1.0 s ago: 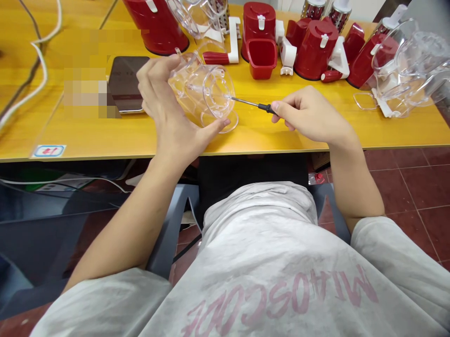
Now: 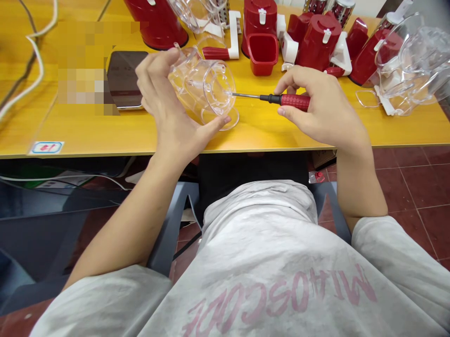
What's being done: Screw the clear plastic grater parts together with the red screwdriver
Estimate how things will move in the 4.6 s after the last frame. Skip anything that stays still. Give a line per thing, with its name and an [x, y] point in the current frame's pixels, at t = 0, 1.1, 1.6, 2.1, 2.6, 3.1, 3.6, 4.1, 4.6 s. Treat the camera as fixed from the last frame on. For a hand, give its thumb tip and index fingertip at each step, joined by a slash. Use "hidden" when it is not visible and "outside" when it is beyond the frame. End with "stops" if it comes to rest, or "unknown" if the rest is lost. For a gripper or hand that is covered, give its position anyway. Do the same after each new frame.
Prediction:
left hand: [230, 122]/[182, 52] [228, 121]/[179, 51] [230, 121]/[179, 51] [232, 123]/[178, 50] [231, 126]/[175, 51] [233, 126]/[176, 52] [233, 129]/[175, 53] [231, 125]/[178, 51] [220, 126]/[175, 53]
right hand: [274, 110]/[269, 98] [278, 111]/[266, 99] [280, 105]/[271, 95] [284, 106]/[274, 99] [275, 118]/[276, 105] [273, 105]/[277, 101] [271, 98]/[282, 94] [276, 116]/[291, 106] [270, 110]/[285, 105]

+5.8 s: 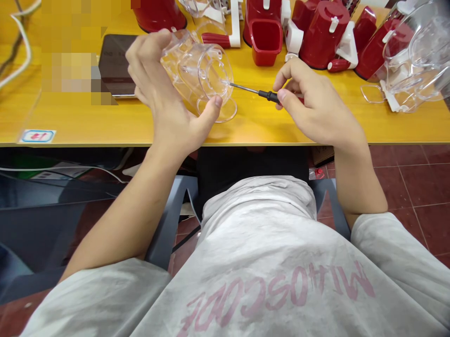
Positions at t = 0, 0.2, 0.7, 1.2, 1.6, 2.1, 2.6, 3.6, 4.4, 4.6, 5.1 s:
right hand: [268, 99]/[280, 97] [268, 108]/[283, 97] [272, 105]/[281, 94] [270, 114]/[280, 99] [270, 114]/[280, 98] [274, 107]/[278, 97] [260, 107]/[275, 92] [263, 109]/[279, 89] [264, 107]/[282, 97] [270, 105]/[281, 95] [267, 98]/[281, 94]

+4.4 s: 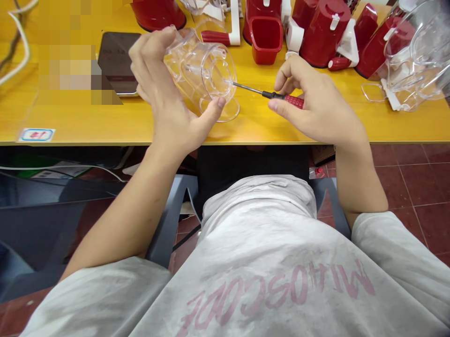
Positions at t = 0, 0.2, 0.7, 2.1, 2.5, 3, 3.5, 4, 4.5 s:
right hand: [265, 105]/[283, 96] [270, 104]/[282, 93] [267, 97]/[282, 93] [272, 103]/[281, 93] [271, 118]/[282, 96] [271, 115]/[287, 99] [265, 108]/[283, 99] [274, 102]/[287, 97] [271, 108]/[285, 98]

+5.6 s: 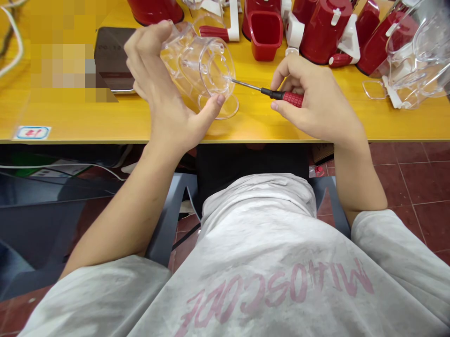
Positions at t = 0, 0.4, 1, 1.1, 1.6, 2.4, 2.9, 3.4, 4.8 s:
red-handled screwdriver: [273, 94] [274, 91] [276, 89] [276, 88] [274, 92] [274, 92] [272, 95] [274, 92] [286, 58]
small clear plastic grater insert: [218, 66] [219, 67] [219, 67] [219, 67] [219, 67] [219, 67] [219, 67] [219, 66] [227, 70]
left hand: [224, 116]/[168, 27] [223, 117]/[170, 26] [229, 121]/[169, 26] [225, 121]/[169, 27] [229, 122]/[169, 27] [225, 118]/[170, 27] [224, 117]/[168, 27] [224, 118]/[168, 27] [236, 120]/[186, 32]
right hand: [268, 108]/[279, 96] [270, 92]/[280, 90] [288, 98]/[290, 87] [287, 100]/[290, 90] [281, 99]/[285, 97] [282, 86]/[283, 88] [272, 98]/[281, 97] [271, 108]/[283, 96] [267, 90]/[282, 69]

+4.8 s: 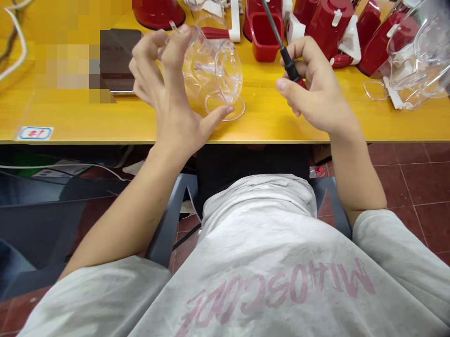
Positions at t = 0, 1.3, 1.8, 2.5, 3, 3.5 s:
red-handled screwdriver: [287, 59] [257, 85] [253, 89] [252, 86] [257, 82] [260, 68]
clear plastic grater body: [204, 67] [210, 73] [209, 73] [211, 73] [215, 73] [219, 74]
small clear plastic grater insert: [228, 71] [237, 72] [237, 72] [240, 72] [244, 72] [249, 75]
left hand: [236, 121]/[187, 33] [243, 117]/[203, 36] [242, 116]/[204, 33] [242, 119]/[206, 36] [245, 116]/[211, 35] [249, 117]/[220, 39]
right hand: [268, 91]/[283, 70] [230, 100]/[247, 94] [240, 109]/[232, 47] [240, 108]/[231, 51] [241, 109]/[234, 57] [246, 109]/[237, 50]

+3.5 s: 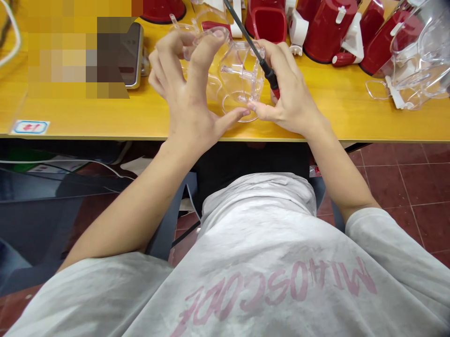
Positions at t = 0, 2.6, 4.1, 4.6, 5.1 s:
red-handled screwdriver: [263, 64] outside [329, 28] [271, 74] [262, 62]
clear plastic grater body: [221, 69] [224, 70] [217, 66] [206, 69] [202, 71]
small clear plastic grater insert: [252, 71] [287, 16] [300, 44] [264, 85] [249, 73]
left hand: [251, 114]/[223, 33] [249, 113]/[213, 41] [246, 115]/[216, 49] [244, 109]/[202, 40] [234, 102]/[197, 42]
right hand: [248, 106]/[240, 45] [276, 36]/outside [286, 58]/[294, 29] [256, 96]/[266, 74] [251, 79]/[252, 64]

